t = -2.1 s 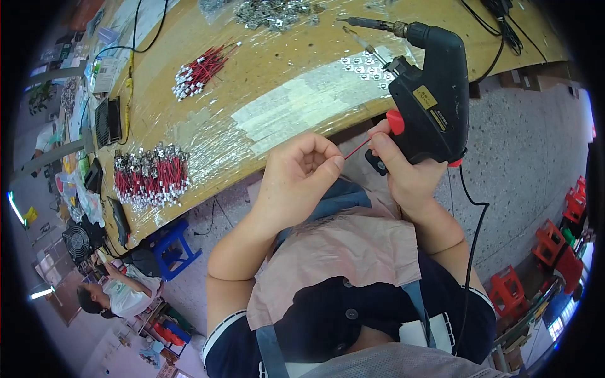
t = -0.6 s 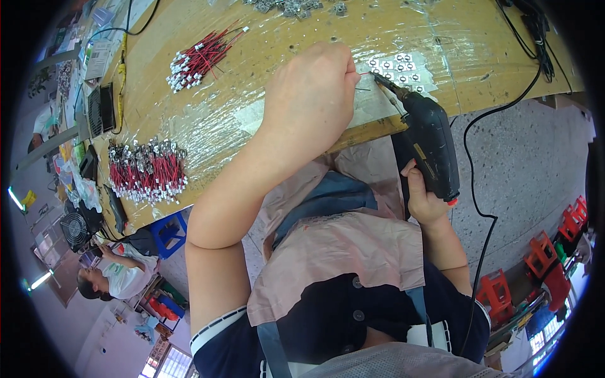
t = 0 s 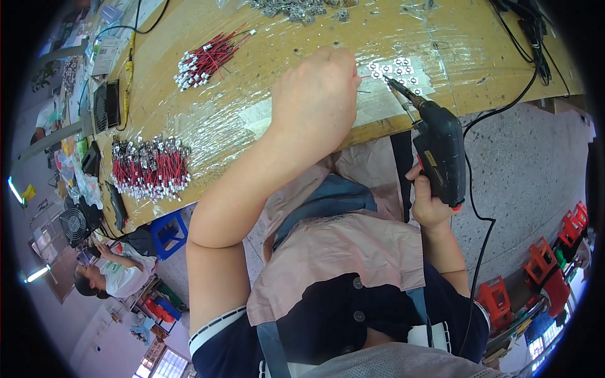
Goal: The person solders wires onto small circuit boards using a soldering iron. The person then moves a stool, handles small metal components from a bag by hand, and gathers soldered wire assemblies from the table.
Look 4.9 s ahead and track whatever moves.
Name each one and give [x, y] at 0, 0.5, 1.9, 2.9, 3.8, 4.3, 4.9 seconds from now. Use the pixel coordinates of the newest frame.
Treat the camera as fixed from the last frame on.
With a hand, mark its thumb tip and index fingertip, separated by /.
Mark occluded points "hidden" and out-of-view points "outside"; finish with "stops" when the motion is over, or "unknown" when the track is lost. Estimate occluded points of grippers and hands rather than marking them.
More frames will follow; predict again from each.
black soldering gun: [440, 149] [458, 151] [448, 118] [460, 150] [433, 159] [438, 161] [459, 164]
red and black wire with white plug: [358, 82] [210, 157] hidden hidden hidden hidden hidden
red and black wire with white plug: hidden hidden [367, 158] [376, 100] [375, 92] [377, 92] [343, 105]
small metal contact plate: hidden hidden [397, 88] [397, 88] [397, 88] [396, 89] [352, 105]
left hand: [351, 80]/[343, 79] [219, 153]/[213, 152] [345, 168]/[348, 163] [368, 100]/[359, 97] [367, 88]/[356, 86] [369, 88]/[357, 87] [330, 109]/[324, 109]
right hand: [414, 174]/[419, 166] [435, 171]/[437, 158] [393, 151]/[399, 134] [424, 168]/[426, 150] [408, 183]/[421, 168] [412, 184]/[420, 172] [430, 180]/[430, 171]

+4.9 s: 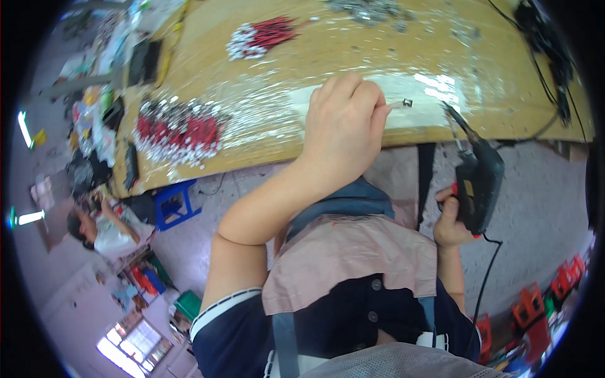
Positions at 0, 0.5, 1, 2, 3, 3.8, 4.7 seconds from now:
black soldering gun: [479, 184] [467, 178] [466, 172] [489, 147] [459, 155] [463, 158] [476, 158]
red and black wire with white plug: hidden hidden [259, 59] [407, 170] [403, 81] [406, 82] hidden
left hand: [377, 107]/[372, 106] [244, 74]/[238, 71] [248, 74]/[242, 71] [406, 177]/[406, 164] [397, 80]/[392, 78] [400, 79]/[396, 78] [230, 99]/[222, 95]
right hand: [451, 195]/[452, 186] [439, 192]/[440, 185] [441, 188]/[442, 175] [428, 165]/[437, 160] [430, 180]/[440, 170] [436, 178]/[441, 172] [448, 174]/[456, 157]

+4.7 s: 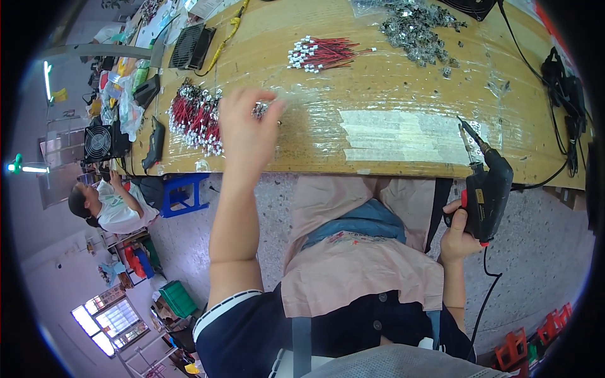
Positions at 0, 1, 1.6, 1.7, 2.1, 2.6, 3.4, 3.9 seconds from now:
black soldering gun: [488, 196] [498, 173] [506, 190] [503, 195] [475, 206] [470, 206] [474, 211] [497, 206]
red and black wire with white plug: hidden [432, 190] [444, 189] [441, 172] [442, 132] [444, 134] [446, 136] [351, 142]
left hand: [278, 105]/[271, 99] [410, 206]/[423, 204] [438, 191]/[440, 185] [439, 169]/[437, 169] [437, 131]/[434, 127] [438, 131]/[436, 127] [441, 133]/[440, 130] [343, 140]/[339, 140]
right hand: [462, 207]/[470, 193] [456, 188]/[461, 178] [454, 195]/[461, 192] [451, 197]/[458, 192] [447, 218]/[451, 213] [443, 220]/[448, 216] [448, 221]/[450, 217] [470, 216]/[480, 196]

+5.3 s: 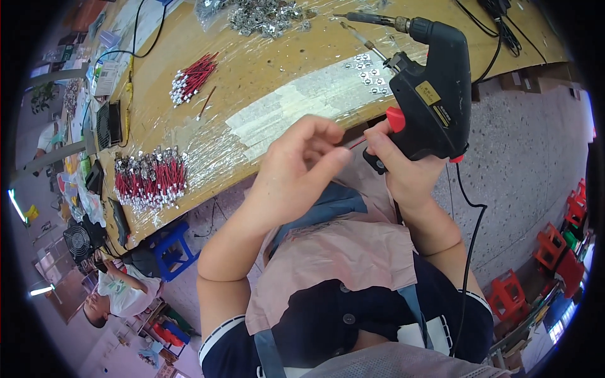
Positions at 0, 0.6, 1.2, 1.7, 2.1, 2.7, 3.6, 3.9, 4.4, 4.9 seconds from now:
black soldering gun: [433, 94] [433, 111] [415, 128] [428, 138] [434, 135] [432, 124] [427, 92] [447, 101] [436, 149] [421, 140]
red and black wire with white plug: [353, 146] [333, 78] [336, 74] [340, 73] [335, 73] hidden hidden hidden hidden hidden
red and black wire with white plug: [206, 102] [206, 102] [206, 102] [206, 102] [206, 102] [206, 102] [362, 127] [372, 127] [351, 83] [354, 83]
left hand: [343, 154]/[339, 149] [329, 81]/[324, 77] [330, 73]/[322, 73] [331, 74]/[328, 77] [326, 73]/[321, 74] [191, 148]/[182, 145] [357, 139]/[351, 130] [368, 133]/[364, 130] [346, 81]/[336, 80] [347, 80]/[337, 80]
right hand: [372, 135]/[382, 117] [398, 139]/[403, 118] [391, 158]/[396, 149] [398, 158]/[402, 147] [404, 155]/[410, 139] [403, 148]/[410, 127] [371, 131]/[376, 126] [377, 132]/[386, 126] [400, 172]/[405, 165] [397, 166]/[405, 154]

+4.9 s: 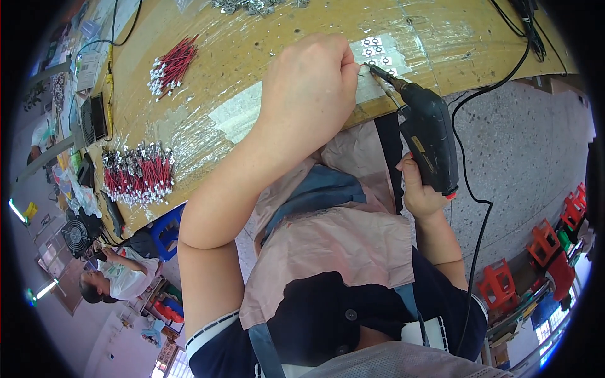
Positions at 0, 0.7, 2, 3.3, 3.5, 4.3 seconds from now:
black soldering gun: [429, 135] [433, 140] [437, 138] [452, 132] [454, 136] [445, 101]
red and black wire with white plug: hidden hidden hidden hidden [186, 74] [363, 145]
right hand: [401, 162]/[410, 149] [404, 164]/[413, 153] [408, 164]/[415, 154] [426, 153]/[428, 133] [428, 155]/[432, 135] [388, 139]/[396, 123]

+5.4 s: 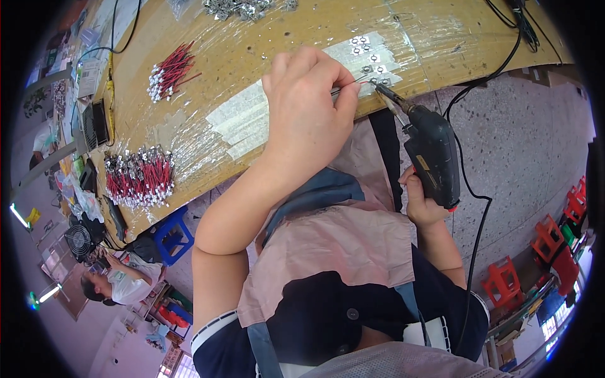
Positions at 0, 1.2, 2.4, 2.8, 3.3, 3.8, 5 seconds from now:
black soldering gun: [432, 154] [433, 157] [447, 155] [447, 137] [451, 143] [429, 93] [431, 143]
red and black wire with white plug: [348, 86] hidden [332, 94] [172, 174] hidden hidden hidden
red and black wire with white plug: hidden hidden hidden hidden [189, 82] [343, 145] [348, 79]
small metal contact plate: [374, 81] [374, 81] [355, 85] [170, 160] hidden hidden hidden
right hand: [403, 177]/[410, 167] [405, 178]/[411, 167] [420, 172]/[419, 162] [421, 158]/[424, 144] [424, 164]/[428, 141] [370, 140]/[378, 123] [404, 167]/[410, 157]

